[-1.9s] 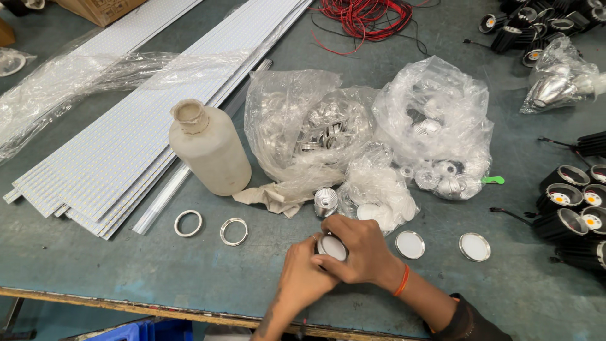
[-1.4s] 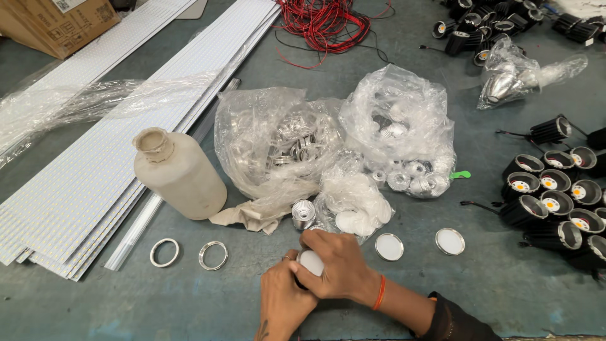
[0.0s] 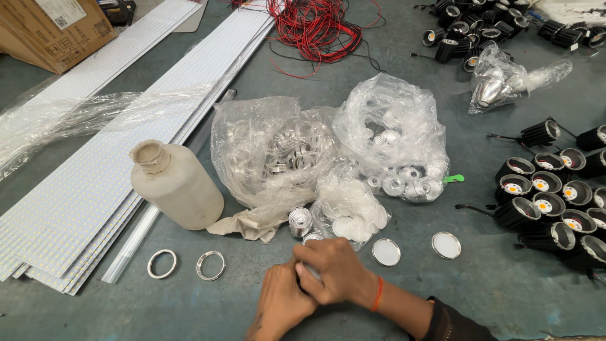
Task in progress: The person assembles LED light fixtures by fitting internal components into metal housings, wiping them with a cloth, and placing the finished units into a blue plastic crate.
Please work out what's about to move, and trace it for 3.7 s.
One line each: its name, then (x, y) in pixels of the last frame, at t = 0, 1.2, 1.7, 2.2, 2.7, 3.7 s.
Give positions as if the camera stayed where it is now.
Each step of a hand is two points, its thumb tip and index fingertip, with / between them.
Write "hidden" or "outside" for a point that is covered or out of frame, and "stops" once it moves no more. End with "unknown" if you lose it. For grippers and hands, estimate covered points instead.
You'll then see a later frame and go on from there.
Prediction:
black LED fixture with white cover: (309, 273) (272, 271) (299, 272) (308, 297) (282, 272) (171, 315)
left hand: (314, 280)/(305, 268) (283, 285)/(289, 277) (316, 298)/(312, 278) (318, 308)/(307, 297) (303, 292)/(299, 274) (198, 312)/(155, 313)
right hand: (299, 271)/(303, 260) (311, 234)/(298, 234) (303, 272)/(295, 251) (298, 300)/(302, 286) (300, 303)/(291, 243) (286, 296)/(289, 290)

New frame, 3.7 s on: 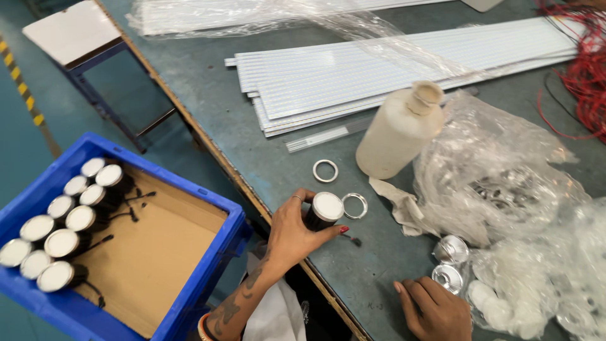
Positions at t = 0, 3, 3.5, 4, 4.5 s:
black LED fixture with white cover: (324, 211) (91, 266) stops
left hand: (345, 229)/(317, 199) (2, 304)/outside outside (43, 229)/(22, 227) (167, 168)/(145, 143)

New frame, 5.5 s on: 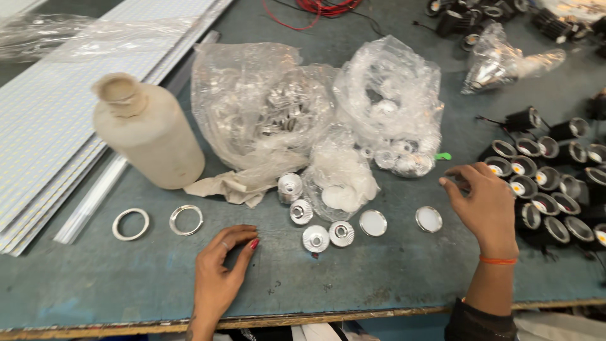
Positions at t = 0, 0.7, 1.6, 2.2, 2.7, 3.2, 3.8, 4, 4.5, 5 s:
black LED housing with wire: (522, 216) (522, 216) (493, 191) (292, 231) (171, 292) (194, 273) (212, 252) (206, 261) (173, 291) (167, 296)
white diffuser cover with chrome rim: (429, 219) (416, 210) (399, 207) stops
left hand: (253, 244)/(253, 235) (257, 244)/(258, 234) (254, 244)/(254, 236) (255, 251)/(236, 221) (258, 252)/(241, 220) (261, 259)/(252, 225) (261, 249)/(247, 217) (263, 251)/(249, 220) stops
right hand: (441, 181)/(449, 174) (406, 221)/(413, 198) (478, 196)/(499, 189) (343, 212)/(342, 211) (286, 228)/(264, 224) (289, 203)/(292, 199) (302, 187)/(308, 182) (293, 190)/(294, 178) (295, 197)/(282, 177) (302, 181)/(295, 175)

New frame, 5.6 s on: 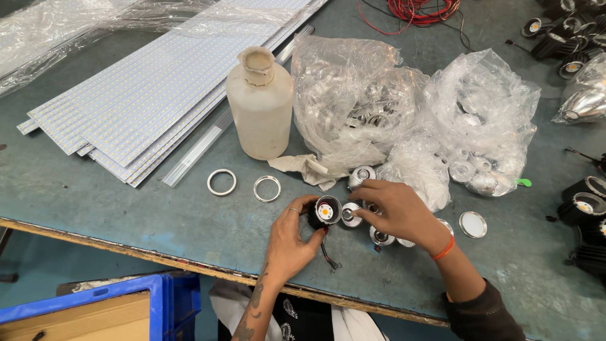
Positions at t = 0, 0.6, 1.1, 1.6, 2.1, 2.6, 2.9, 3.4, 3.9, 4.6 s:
black LED housing with wire: (325, 212) (322, 210) (327, 218) (326, 221) stops
silver reflector cup: (351, 214) (354, 200) (344, 215) (338, 219) (336, 223) (335, 223) (334, 224) (333, 223) (331, 224) (328, 218)
left hand: (322, 230)/(316, 199) (331, 228)/(316, 194) (328, 236)/(326, 201) (335, 237)/(323, 204) (333, 239)/(326, 207) (331, 238)/(324, 207) (329, 238)/(322, 208) (327, 238)/(320, 209) (330, 238)/(320, 207) (332, 235)/(316, 207)
right hand: (354, 216)/(352, 201) (357, 222)/(348, 185) (355, 233)/(341, 201) (346, 238)/(337, 208) (341, 242)/(333, 211) (338, 244)/(330, 212) (335, 243)/(331, 211) (331, 245)/(335, 210) (336, 245)/(327, 208) (340, 243)/(331, 196)

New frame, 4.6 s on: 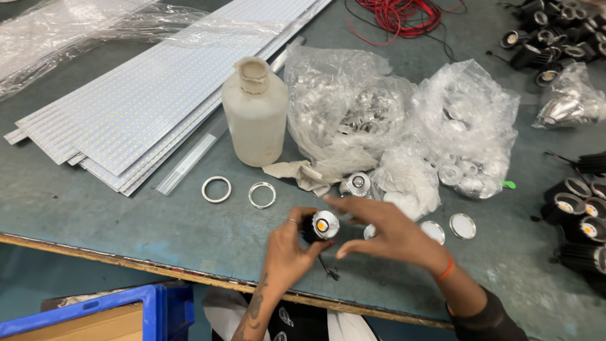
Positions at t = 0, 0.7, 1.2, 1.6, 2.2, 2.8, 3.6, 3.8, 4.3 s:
black LED housing with wire: (321, 226) (321, 227) (327, 223) (307, 216) (317, 225) (320, 225) (317, 236) stops
silver reflector cup: (326, 224) (326, 224) (332, 219) (312, 208) hidden hidden hidden hidden hidden
white diffuser cover with chrome rim: (432, 233) (432, 233) (443, 210) (345, 210) (339, 220) (337, 220) (327, 230) (324, 231) (321, 229)
left hand: (331, 241)/(314, 212) (329, 242)/(317, 208) (330, 241)/(325, 202) (323, 229)/(298, 196) (331, 240)/(316, 208) (330, 240)/(319, 207) (330, 246)/(318, 215) (331, 248)/(318, 223) (327, 247)/(316, 217)
right hand: (340, 248)/(330, 201) (435, 256)/(441, 217) (436, 227)/(446, 195) (350, 229)/(342, 194) (341, 240)/(332, 205) (341, 240)/(328, 202) (326, 252)/(317, 212) (327, 254)/(310, 219) (314, 260)/(315, 209)

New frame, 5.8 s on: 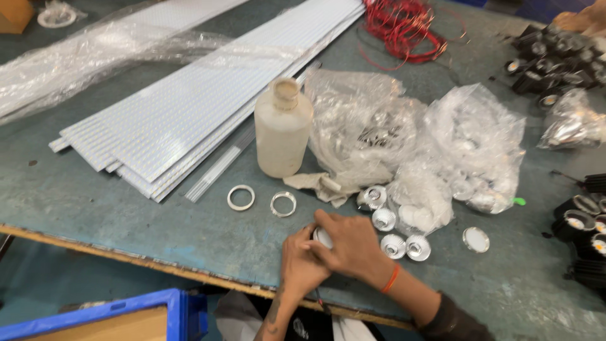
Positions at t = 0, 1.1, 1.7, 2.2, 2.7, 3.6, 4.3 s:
black LED housing with wire: (321, 239) (316, 240) (324, 277) (312, 253) (320, 263) (332, 274) (334, 254)
white diffuser cover with chrome rim: (324, 237) (318, 232) (327, 277) (318, 252) (327, 262) (342, 274) (342, 252)
left hand: (331, 249)/(321, 226) (335, 253)/(331, 236) (331, 289)/(332, 266) (327, 266)/(315, 248) (335, 278)/(325, 257) (342, 282)/(333, 268) (343, 262)/(334, 245)
right hand: (305, 245)/(321, 223) (318, 227)/(319, 216) (317, 280)/(323, 264) (301, 268)/(315, 239) (312, 282)/(326, 248) (328, 275)/(336, 259) (330, 257)/(335, 242)

